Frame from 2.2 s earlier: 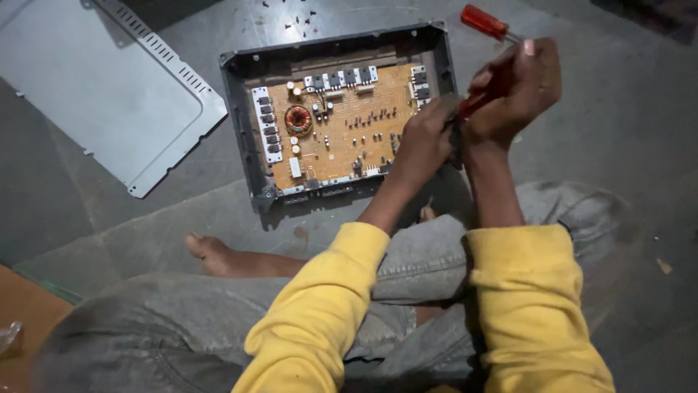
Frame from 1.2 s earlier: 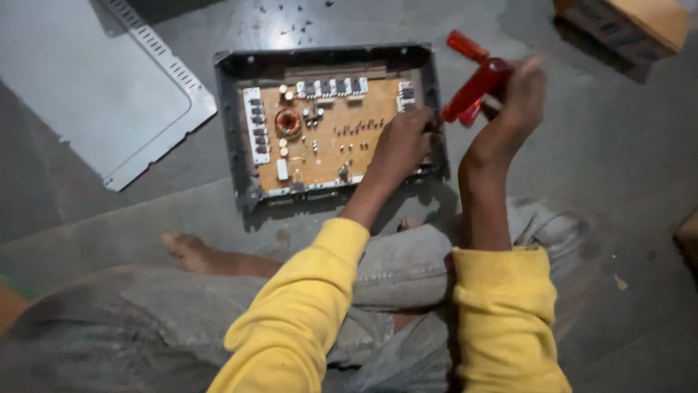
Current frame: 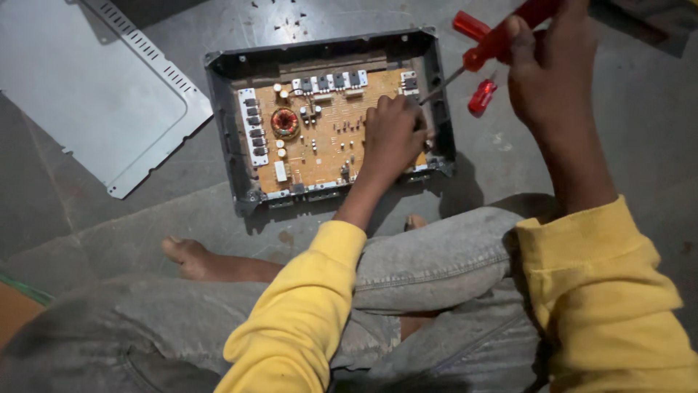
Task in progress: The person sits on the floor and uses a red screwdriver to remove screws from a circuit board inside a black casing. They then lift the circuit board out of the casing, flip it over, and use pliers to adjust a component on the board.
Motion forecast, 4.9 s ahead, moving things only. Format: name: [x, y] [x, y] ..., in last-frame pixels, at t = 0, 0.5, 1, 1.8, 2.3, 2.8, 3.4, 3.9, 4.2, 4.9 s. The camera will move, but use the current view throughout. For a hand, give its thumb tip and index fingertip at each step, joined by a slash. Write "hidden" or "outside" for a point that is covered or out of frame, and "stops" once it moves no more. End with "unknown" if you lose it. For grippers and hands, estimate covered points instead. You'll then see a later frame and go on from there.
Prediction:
large red screwdriver: [484, 51] [474, 56] [471, 63] [453, 76] [448, 74] [455, 69] [462, 64] [446, 70] [458, 65] [465, 69]
left hand: [426, 133]/[419, 124] [422, 134]/[414, 127] [418, 136]/[413, 126] [424, 101]/[436, 69] [427, 99]/[437, 77] [428, 97]/[436, 79] [432, 93]/[437, 80] [431, 97]/[441, 75] [426, 97]/[432, 68] [414, 100]/[430, 80]
right hand: [519, 18]/[536, 3] [500, 27]/[525, 2] [471, 46]/[508, 12] [462, 49]/[467, 35] [490, 7]/[463, 50] outside/[489, 28] outside/[492, 18] [468, 59]/[471, 30] [454, 37]/[474, 4] [457, 86]/[469, 63]

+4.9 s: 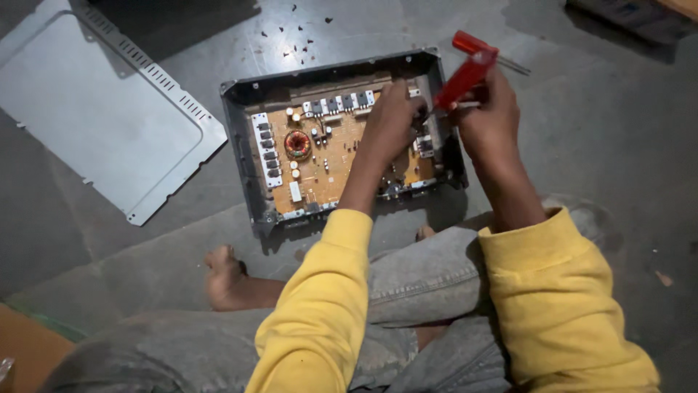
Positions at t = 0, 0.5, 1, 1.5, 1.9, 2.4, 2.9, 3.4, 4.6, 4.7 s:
large red screwdriver: [457, 88] [473, 103] [484, 28] [471, 38] [475, 37] [475, 38] [468, 40] [475, 40] [464, 43] [450, 39]
left hand: [409, 118]/[424, 99] [415, 118]/[427, 103] [418, 108]/[416, 105] [383, 89]/[390, 73] [387, 93]/[396, 77] [299, 21]/[300, 16] [367, 63]/[382, 39] [397, 109]/[412, 82] [416, 101]/[426, 67] [413, 99]/[426, 66]
right hand: [450, 105]/[460, 83] [435, 110]/[447, 103] [445, 51]/[455, 41] [437, 59]/[446, 58] [438, 60]/[449, 52] [435, 61]/[448, 62] [429, 62]/[443, 63] [436, 62]/[452, 59] outside/[494, 4] outside

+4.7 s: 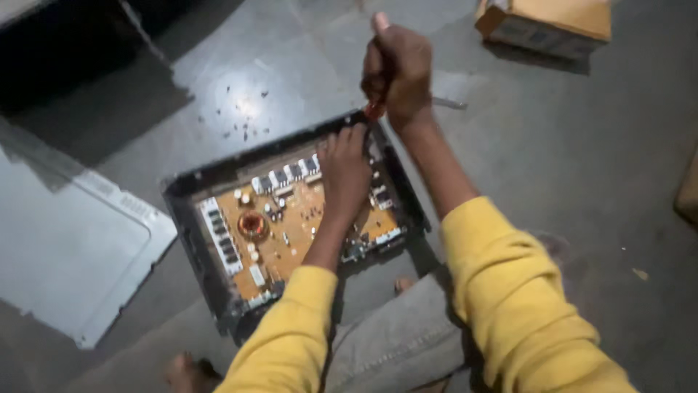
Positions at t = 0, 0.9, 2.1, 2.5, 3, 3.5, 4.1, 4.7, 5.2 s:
large red screwdriver: [375, 109] [384, 120] [416, 90] [422, 66] [423, 73] [424, 79] [406, 113] stops
circuit board: [298, 218] [298, 218] [298, 218] [298, 218] [298, 218] [298, 218] [298, 218] [303, 226] [309, 247]
left hand: [364, 154]/[367, 124] [371, 147]/[376, 120] [363, 155]/[366, 136] [358, 152]/[359, 133] [376, 133]/[373, 113] [305, 99]/[300, 84] [123, 179]/[84, 150] [301, 274]/[301, 266] [308, 300]/[309, 290]
right hand: [399, 22]/[393, 70] [443, 37]/[411, 77] [383, 103]/[399, 104] [396, 59]/[423, 62] [382, 77]/[388, 75] [371, 57]/[384, 53] [384, 85]/[375, 85] [340, 273]/[322, 254] [336, 277]/[324, 263]

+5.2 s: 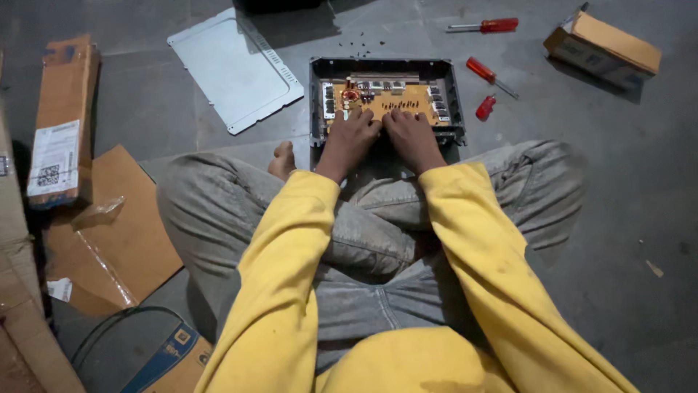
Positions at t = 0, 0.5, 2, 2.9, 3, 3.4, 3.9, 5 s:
circuit board: [384, 104] [399, 75] [384, 92] [382, 106] stops
left hand: [370, 132]/[374, 126] [324, 64]/[305, 52] [368, 103]/[343, 98] [374, 109]/[331, 97] [375, 109]/[335, 99] [377, 108]/[336, 100] [376, 108]/[335, 101] [376, 111]/[337, 109]
right hand: [392, 137]/[388, 123] [416, 89]/[419, 63] [387, 89]/[429, 71] [397, 71]/[423, 67] [399, 81]/[425, 73] [395, 73]/[414, 69] [396, 75]/[417, 69] [385, 91]/[420, 67]

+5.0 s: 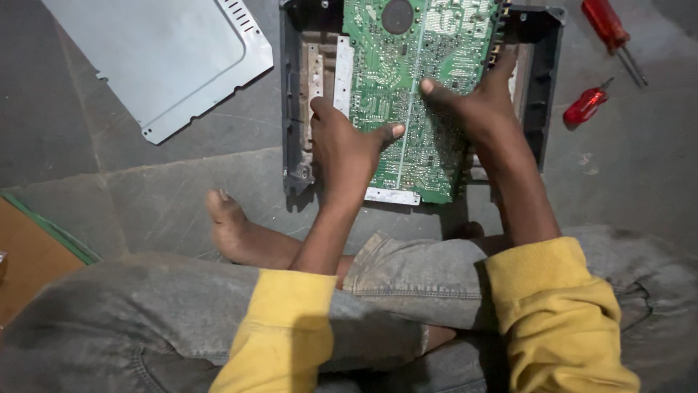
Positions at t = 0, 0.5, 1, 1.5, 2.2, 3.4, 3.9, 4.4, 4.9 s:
right hand: [422, 85]/[495, 31] [437, 68]/[491, 47] [424, 77]/[511, 53] [432, 88]/[482, 38] [436, 82]/[488, 43] [443, 72]/[500, 45] [431, 77]/[485, 37] [434, 83]/[500, 39] [454, 66]/[496, 38]

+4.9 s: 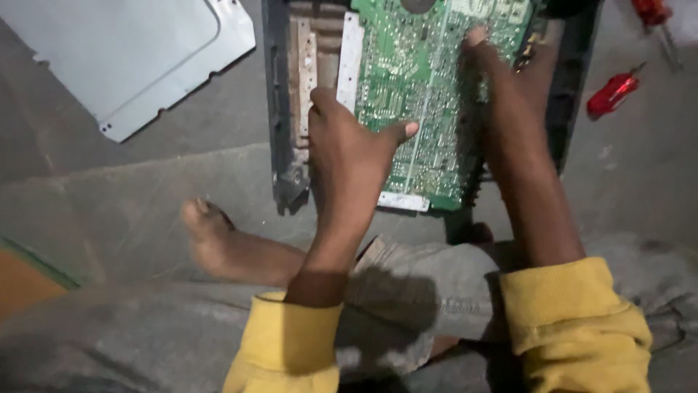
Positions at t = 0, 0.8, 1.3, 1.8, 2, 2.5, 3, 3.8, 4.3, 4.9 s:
circuit board: [431, 82] [429, 78] [430, 73] [434, 68] [428, 69] [441, 6] [485, 130] outside stops
left hand: [411, 122]/[333, 101] [413, 122]/[326, 95] [410, 120]/[325, 95] [413, 117]/[328, 93] [412, 118]/[324, 90] [393, 68]/[338, 38] outside outside outside outside
right hand: [475, 43]/[523, 9] [500, 32]/[537, 16] [502, 28]/[533, 13] [439, 115]/outside [489, 46]/outside outside unknown

